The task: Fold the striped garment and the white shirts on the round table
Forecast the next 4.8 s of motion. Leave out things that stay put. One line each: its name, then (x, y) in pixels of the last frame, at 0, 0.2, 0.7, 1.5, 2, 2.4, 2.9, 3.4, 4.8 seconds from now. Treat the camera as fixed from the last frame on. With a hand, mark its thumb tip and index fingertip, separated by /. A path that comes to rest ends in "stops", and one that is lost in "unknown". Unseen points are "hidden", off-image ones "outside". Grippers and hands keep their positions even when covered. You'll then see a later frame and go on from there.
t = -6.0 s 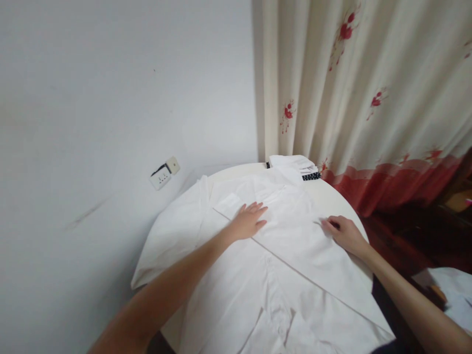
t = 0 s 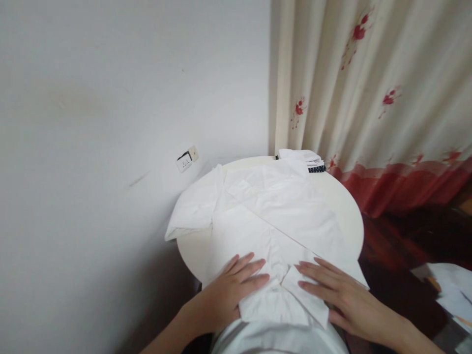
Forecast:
left hand: (253, 315)/(270, 280) (250, 302)/(265, 290) (243, 266)/(246, 254) (248, 267)/(260, 260) (286, 296)/(287, 259) (288, 298)/(288, 263) (288, 297)/(289, 262) (284, 298)/(285, 261) (275, 293)/(278, 261)
right hand: (322, 311)/(298, 288) (319, 300)/(301, 292) (307, 262)/(306, 269) (311, 265)/(295, 253) (286, 284)/(276, 258) (295, 288)/(288, 257) (298, 285)/(289, 256) stops

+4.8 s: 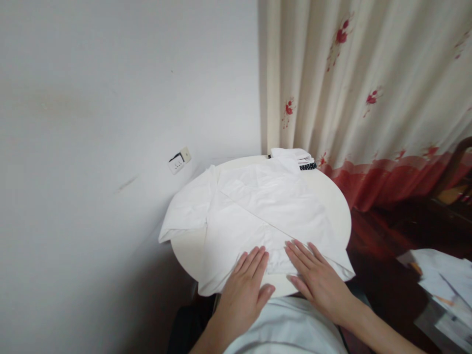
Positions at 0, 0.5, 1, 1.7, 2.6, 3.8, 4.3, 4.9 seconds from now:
white collared shirt: (260, 217) (261, 217) (261, 216) (261, 217) (262, 218) (261, 212) (256, 203) (255, 203)
left hand: (270, 286)/(272, 255) (253, 282)/(259, 257) (227, 279)/(257, 258) (199, 284)/(218, 267) (194, 287)/(205, 281) (193, 238)/(192, 236) (216, 199)/(214, 201) (226, 201)/(228, 195)
right hand: (294, 276)/(284, 250) (303, 272)/(292, 251) (316, 268)/(288, 257) (351, 271)/(333, 258) (358, 272)/(343, 265) (353, 239)/(348, 241) (308, 193)/(311, 198) (300, 195)/(296, 192)

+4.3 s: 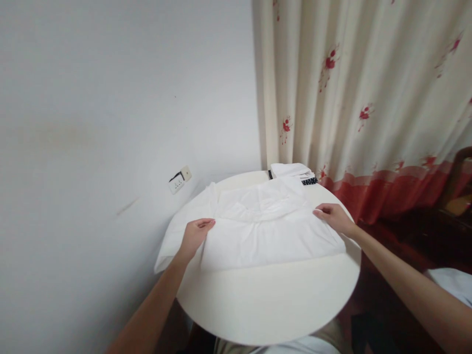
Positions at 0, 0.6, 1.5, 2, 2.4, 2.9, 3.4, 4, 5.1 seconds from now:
left hand: (217, 222)/(215, 223) (228, 223)/(230, 215) (242, 227)/(244, 224) (245, 230)/(249, 228) (241, 226)/(238, 227) (230, 216)/(229, 219) (229, 211)/(230, 214) (248, 214)/(249, 210) (227, 214)/(229, 213)
right hand: (314, 212)/(317, 217) (305, 214)/(301, 210) (292, 219)/(290, 215) (287, 217)/(289, 222) (294, 219)/(296, 221) (307, 209)/(310, 214) (303, 204)/(302, 206) (278, 213)/(272, 206) (303, 204)/(303, 206)

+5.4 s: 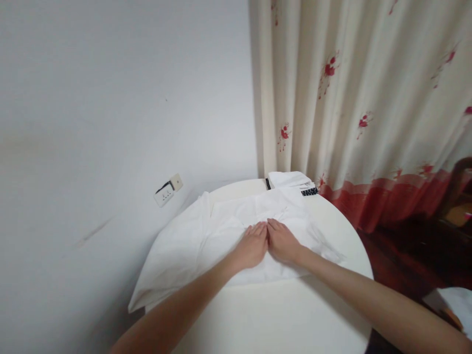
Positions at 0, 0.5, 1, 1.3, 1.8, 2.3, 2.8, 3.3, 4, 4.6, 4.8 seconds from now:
white collared shirt: (249, 237) (248, 240) (254, 240) (257, 241) (258, 242) (258, 243) (258, 241) (256, 244) (258, 244) (254, 244) (254, 243)
left hand: (265, 241)/(267, 227) (261, 247)/(261, 230) (201, 264)/(202, 257) (200, 279)/(197, 287) (195, 287)/(193, 292) (228, 243)/(230, 229) (248, 236)/(244, 240) (269, 248)/(270, 233) (190, 256)/(194, 248) (187, 299)/(208, 276) (194, 293)/(209, 278)
right hand: (272, 235)/(267, 223) (283, 237)/(285, 223) unknown

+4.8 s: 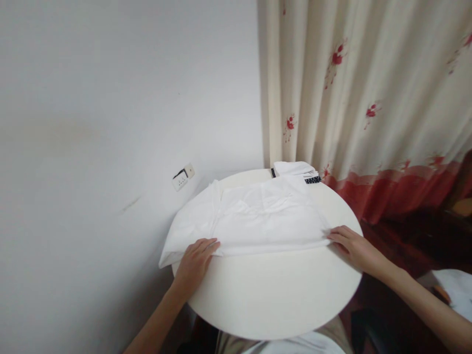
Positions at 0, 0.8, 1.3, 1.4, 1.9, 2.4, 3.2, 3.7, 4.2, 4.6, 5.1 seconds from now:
white collared shirt: (258, 218) (260, 238) (258, 236) (252, 237) (255, 237) (258, 237) (263, 236) stops
left hand: (209, 254)/(221, 245) (240, 227)/(243, 226) (245, 220)/(243, 225) (245, 221)/(245, 223) (270, 239)/(274, 224) (243, 244)/(242, 228) (270, 249)/(270, 230) (225, 251)/(226, 235) (251, 265)/(256, 243) (250, 276)/(257, 254) (215, 284)/(223, 261)
right hand: (334, 243)/(326, 242) (304, 222)/(299, 221) (298, 216)/(298, 220) (299, 218)/(298, 219) (275, 239)/(273, 222) (300, 235)/(300, 220) (276, 245)/(274, 226) (322, 233)/(319, 221) (305, 255)/(296, 236) (311, 263)/(304, 243) (344, 268)/(335, 244)

